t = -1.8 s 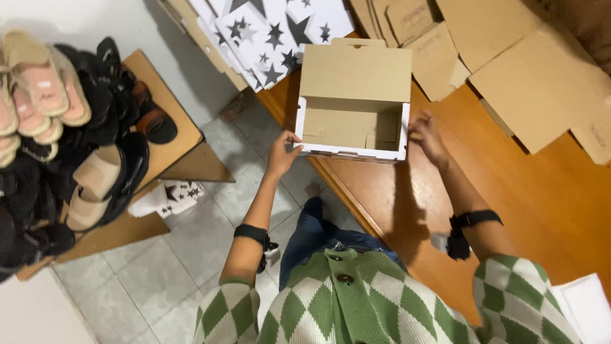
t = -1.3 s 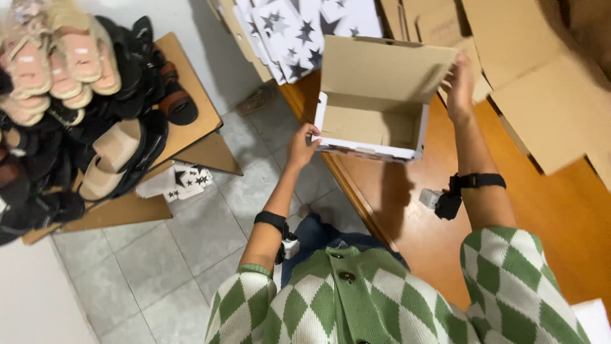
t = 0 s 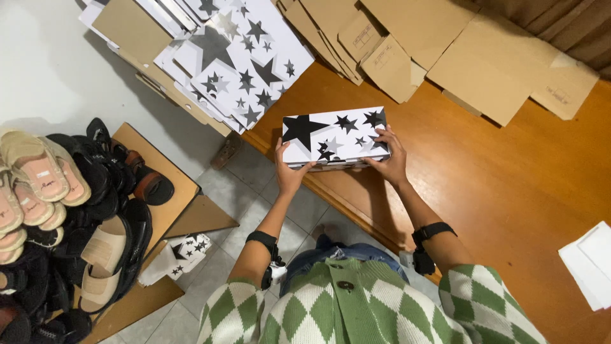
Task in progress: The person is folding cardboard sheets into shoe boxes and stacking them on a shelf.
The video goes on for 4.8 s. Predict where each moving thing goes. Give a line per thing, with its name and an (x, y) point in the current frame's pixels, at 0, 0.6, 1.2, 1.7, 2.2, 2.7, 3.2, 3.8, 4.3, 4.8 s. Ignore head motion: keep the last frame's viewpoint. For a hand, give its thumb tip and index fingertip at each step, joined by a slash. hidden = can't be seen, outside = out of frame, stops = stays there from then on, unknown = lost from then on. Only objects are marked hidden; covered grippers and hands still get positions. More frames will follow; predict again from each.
white star-patterned shoe box: (335, 138) (337, 133) (338, 136) (351, 129) (350, 127) (349, 130) (340, 137) (317, 131) (277, 148) outside
left hand: (315, 163)/(288, 143) (314, 160)/(291, 137) (315, 158)/(294, 138) (341, 158)/(344, 134) (341, 158)/(343, 134) (341, 158)/(340, 138) (331, 161)/(332, 144) (315, 169)/(297, 146) (285, 194)/(264, 181) (43, 320)/outside
right hand: (363, 158)/(376, 142) (365, 157)/(375, 143) (362, 160)/(369, 149) (356, 160)/(353, 155) (352, 158)/(352, 153) (350, 160)/(352, 149) (368, 136)/(368, 115) (370, 143)/(361, 134) (312, 180)/(310, 143) (98, 274)/(59, 215)

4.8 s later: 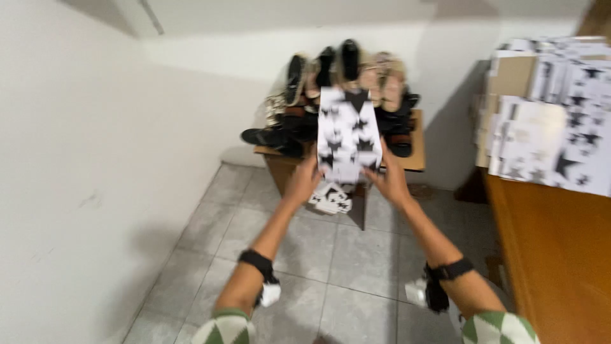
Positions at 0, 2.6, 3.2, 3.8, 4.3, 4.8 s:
white star-patterned shoe box: (348, 134) outside hidden hidden hidden hidden
left hand: (325, 171)/(317, 149) outside unknown

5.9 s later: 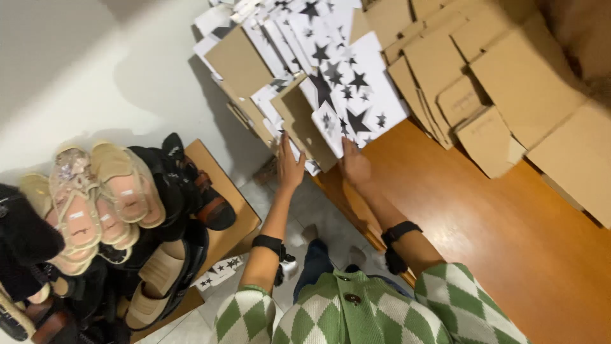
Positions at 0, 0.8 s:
star-patterned cardboard box blank: (339, 97) (400, 143)
left hand: (303, 151)/(285, 131) (337, 130)/(329, 103)
right hand: (341, 158)/(345, 134) (464, 162)/(459, 149)

